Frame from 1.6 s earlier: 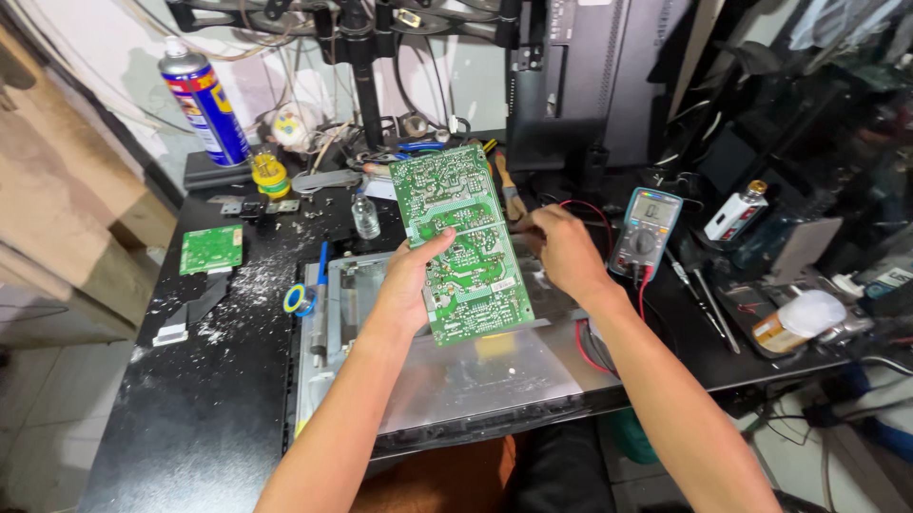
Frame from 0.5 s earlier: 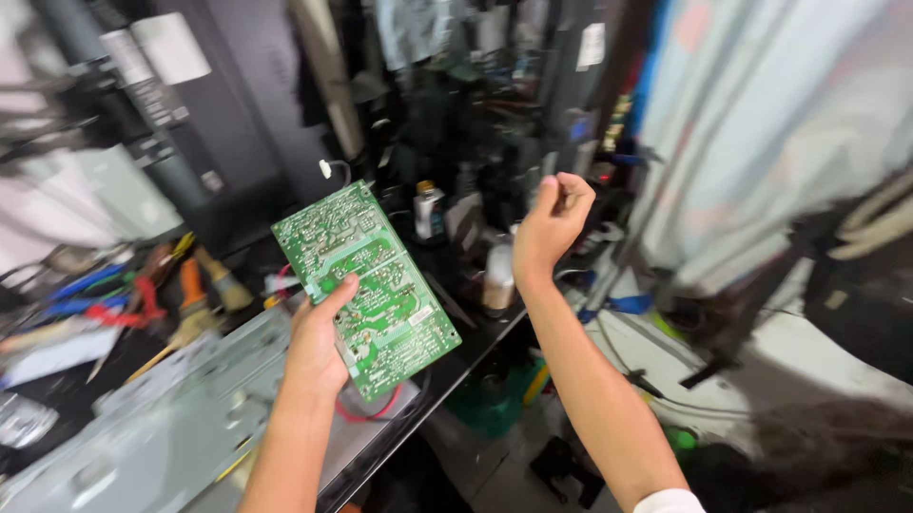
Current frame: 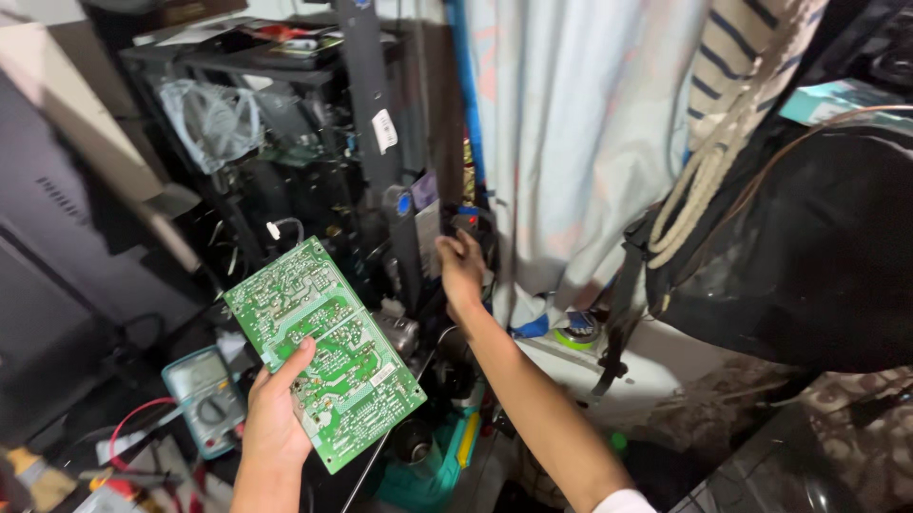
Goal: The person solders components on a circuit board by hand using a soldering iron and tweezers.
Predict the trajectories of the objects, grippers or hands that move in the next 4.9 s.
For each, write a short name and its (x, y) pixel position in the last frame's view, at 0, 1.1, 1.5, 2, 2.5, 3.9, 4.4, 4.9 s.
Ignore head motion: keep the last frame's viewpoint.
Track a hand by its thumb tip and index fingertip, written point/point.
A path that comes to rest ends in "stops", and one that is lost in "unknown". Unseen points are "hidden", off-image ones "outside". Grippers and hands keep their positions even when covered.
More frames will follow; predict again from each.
large green circuit board: (325, 353) (274, 369) (234, 358) (182, 368) (156, 325) (114, 314) stops
blue-handled soldering iron: hidden (402, 224) (379, 226) (296, 277) (348, 246) (330, 278) stops
left hand: (306, 345)/(313, 327) (252, 364)/(257, 343) (211, 356)/(220, 332) (156, 367)/(166, 347) (127, 328)/(140, 305) (80, 321)/(91, 299) stops
right hand: (445, 238)/(460, 231) (400, 225)/(409, 209) (370, 248)/(389, 243) (291, 282)/(299, 273) (348, 248)/(353, 236) (332, 268)/(328, 268) stops

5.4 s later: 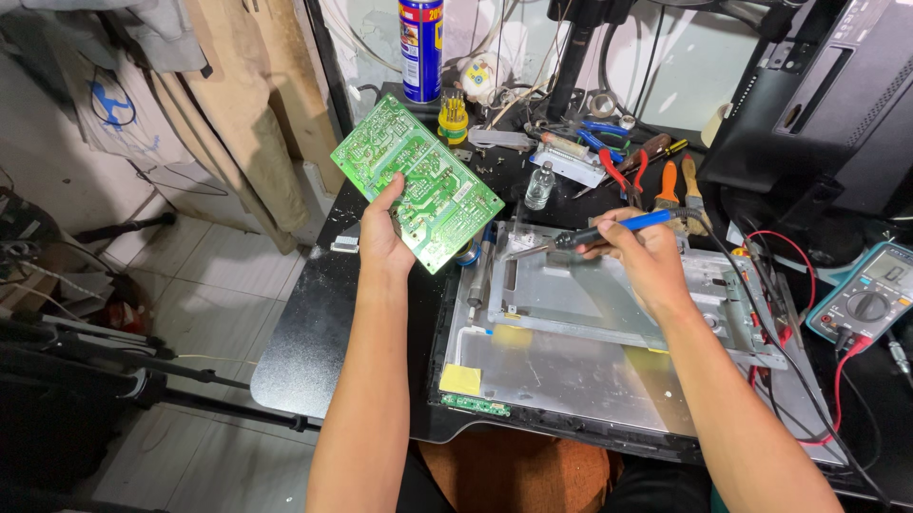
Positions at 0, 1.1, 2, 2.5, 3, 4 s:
large green circuit board: (418, 182) (532, 228) (528, 225) (527, 226) (527, 225) (510, 216)
blue-handled soldering iron: (599, 232) (681, 209) (679, 214) (673, 215) (681, 214) (703, 212)
left hand: (400, 177)/(406, 164) (522, 218)/(531, 206) (518, 216)/(526, 203) (519, 216)/(525, 203) (518, 216)/(523, 204) (497, 204)/(508, 191)
right hand: (606, 224)/(598, 223) (714, 194)/(693, 213) (699, 203)/(694, 205) (696, 203)/(692, 204) (705, 203)/(699, 206) (732, 202)/(718, 203)

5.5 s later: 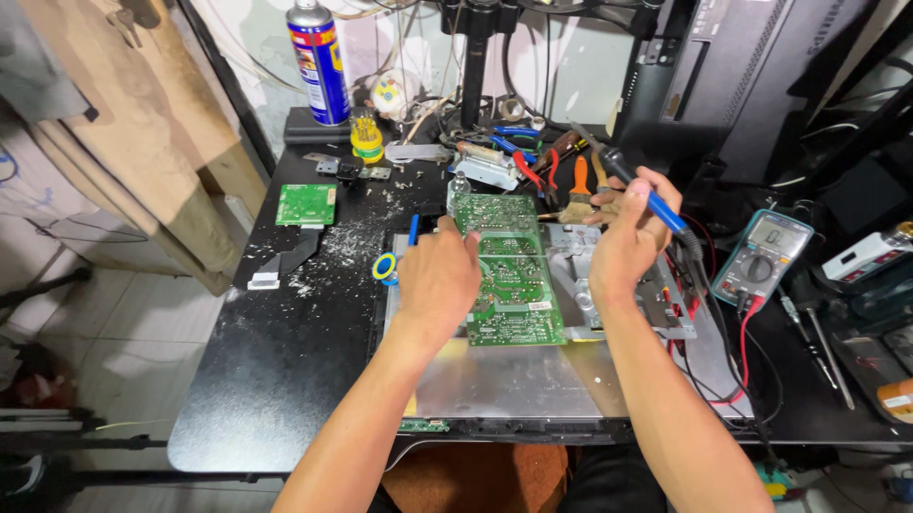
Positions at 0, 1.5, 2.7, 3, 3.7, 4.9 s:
blue-handled soldering iron: (639, 187) (605, 175) (598, 207) stops
blue and yellow solder wire spool: (385, 268) (431, 208) (460, 234) stops
left hand: (474, 238)/(450, 240) (453, 208)/(451, 203) (477, 236)/(484, 229) stops
right hand: (641, 183)/(644, 169) (621, 176)/(653, 164) (616, 189)/(662, 168) stops

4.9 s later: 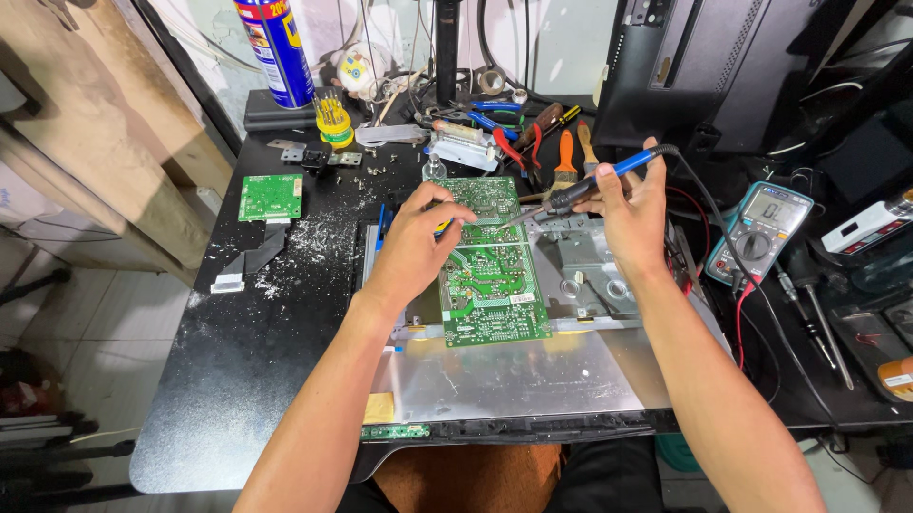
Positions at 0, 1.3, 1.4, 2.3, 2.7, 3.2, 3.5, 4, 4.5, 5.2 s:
blue-handled soldering iron: (588, 187) (587, 185) (587, 185) (600, 183) (597, 184) (596, 186) (596, 186) (598, 185) (605, 180) (611, 178)
blue and yellow solder wire spool: (441, 227) (441, 226) (441, 226) (441, 226) (452, 228) (459, 229) (459, 229) (457, 228) (433, 214) (378, 201)
left hand: (460, 227)/(470, 219) (463, 225)/(472, 217) (463, 225)/(472, 217) (464, 223)/(472, 213) (472, 224)/(482, 218) (474, 225)/(484, 218) (474, 223)/(484, 217) (475, 223)/(485, 216) (457, 205)/(465, 195) (398, 199)/(394, 179)
right hand: (606, 168)/(651, 139) (605, 167)/(651, 139) (607, 167)/(651, 139) (621, 165)/(668, 140) (620, 165)/(667, 139) (616, 167)/(661, 141) (616, 167)/(662, 140) (619, 165)/(666, 140) (631, 163)/(679, 140) (634, 162)/(677, 142)

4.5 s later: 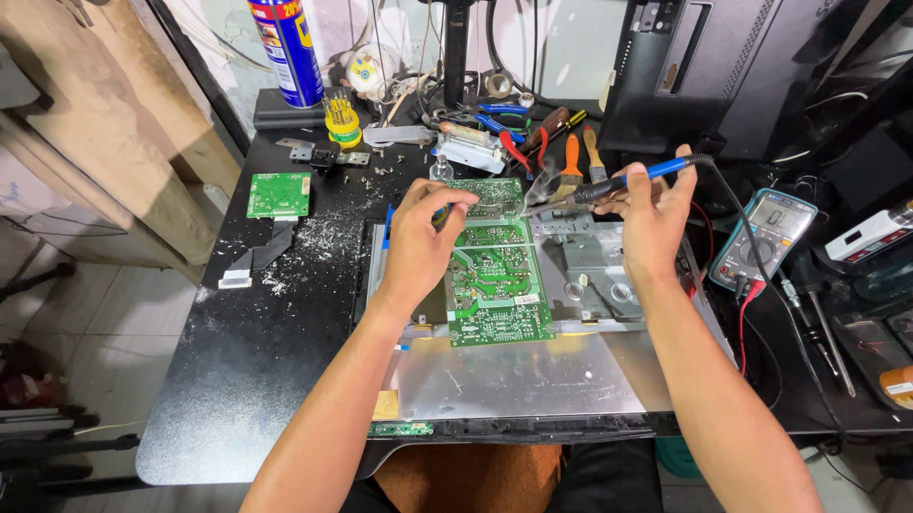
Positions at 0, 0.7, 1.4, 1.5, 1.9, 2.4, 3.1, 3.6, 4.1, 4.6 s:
blue-handled soldering iron: (611, 185) (616, 182) (616, 183) (617, 182) (617, 183) (614, 184) (616, 184) (661, 161) (673, 155) (629, 135)
blue and yellow solder wire spool: (439, 215) (385, 202) (333, 209) (324, 212) (380, 219) (399, 229) (404, 230) (414, 229) stops
left hand: (464, 207)/(471, 197) (405, 200)/(401, 180) (353, 214)/(342, 194) (347, 212)/(335, 196) (410, 232)/(392, 201) (416, 252)/(414, 206) (417, 249)/(417, 197) (397, 185)/(399, 154) (448, 177)/(464, 158) (404, 246)/(412, 230)
right hand: (637, 169)/(684, 147) (640, 168)/(683, 148) (641, 167)/(682, 146) (640, 166)/(683, 146) (639, 168)/(682, 148) (637, 168)/(675, 148) (639, 169)/(677, 149) (692, 147)/(749, 122) (702, 142)/(761, 125) (653, 135)/(707, 125)

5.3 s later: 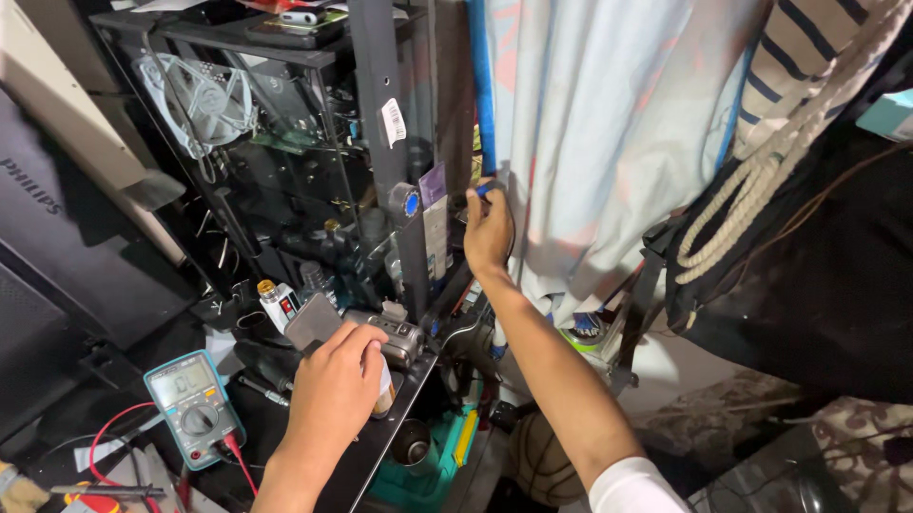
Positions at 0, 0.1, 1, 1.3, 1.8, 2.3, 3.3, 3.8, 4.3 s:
large green circuit board: (490, 283) (490, 283) (490, 283) (490, 283) (492, 277) (506, 246) (498, 213) stops
left hand: (375, 342)/(379, 342) (370, 340)/(374, 340) (414, 212)/(432, 185) (402, 229)/(406, 212) (449, 254)/(438, 240) (465, 231)/(467, 218) (464, 235)/(454, 200) (462, 236)/(449, 197) (464, 239)/(447, 193)
right hand: (471, 191)/(482, 186) (465, 201)/(474, 197) (482, 200)/(472, 199) (504, 262)/(503, 262) (526, 256)/(524, 256) (549, 218)/(546, 228) (528, 224)/(545, 176) (530, 219)/(543, 176) (540, 224)/(546, 176)

